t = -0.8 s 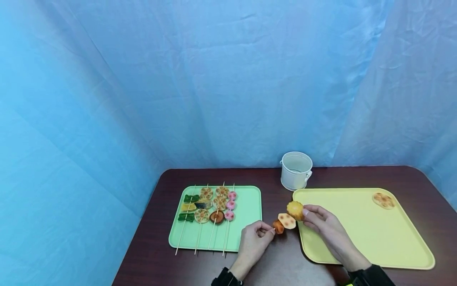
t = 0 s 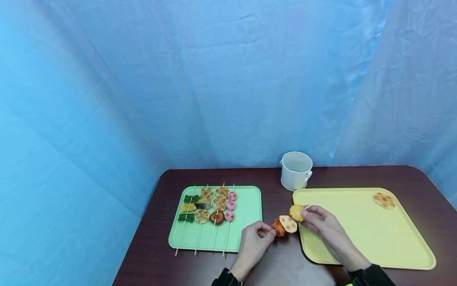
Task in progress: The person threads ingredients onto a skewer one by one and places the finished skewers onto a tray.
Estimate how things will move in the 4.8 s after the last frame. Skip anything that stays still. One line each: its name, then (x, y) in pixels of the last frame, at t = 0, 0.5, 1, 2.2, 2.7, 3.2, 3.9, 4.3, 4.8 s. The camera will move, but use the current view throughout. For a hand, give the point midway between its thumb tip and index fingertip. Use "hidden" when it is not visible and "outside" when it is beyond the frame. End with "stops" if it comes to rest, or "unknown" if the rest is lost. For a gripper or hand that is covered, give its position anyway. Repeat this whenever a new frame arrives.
wooden skewer with brown and spotted food pieces: (288, 223) (280, 218) (277, 217) (274, 215) (275, 216) (275, 216) (276, 216) stops
round yellow food piece: (297, 213) (288, 207) (285, 206) (282, 204) (283, 205) (283, 205) (284, 205) (284, 205) (288, 207)
lotus root slice: (384, 200) (384, 200) hidden (381, 197) (381, 199) (380, 199) (357, 202) (342, 202) (327, 198)
left hand: (275, 231) (269, 227) (267, 226) (263, 226) (265, 225) (265, 226) (266, 226) stops
right hand: (303, 209) (345, 190) (371, 186) (383, 199) (382, 196) (379, 198) (352, 197) (338, 198) (330, 193)

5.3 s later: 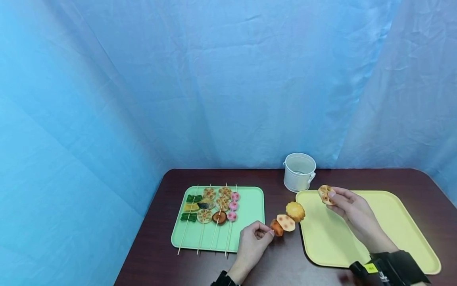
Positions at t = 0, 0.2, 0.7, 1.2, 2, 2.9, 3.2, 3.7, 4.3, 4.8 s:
wooden skewer with brown and spotted food pieces: (286, 222) (286, 223) (287, 224) (288, 223) (285, 224) (282, 222) (272, 217) (255, 211) (249, 213) (251, 215)
round yellow food piece: (295, 211) (296, 213) (297, 215) (298, 212) (295, 214) (293, 213) (281, 206) (258, 199) (250, 203) (251, 204)
lotus root slice: (327, 195) (326, 194) (322, 197) (313, 201) (307, 204) (305, 203) (290, 192) (263, 184) (253, 192) (254, 193)
left hand: (274, 231) (274, 232) (274, 233) (274, 233) (273, 232) (271, 230) (265, 229) (253, 228) (246, 229) (250, 232)
right hand: (329, 190) (328, 190) (323, 190) (316, 196) (310, 202) (308, 200) (309, 195) (314, 197) stops

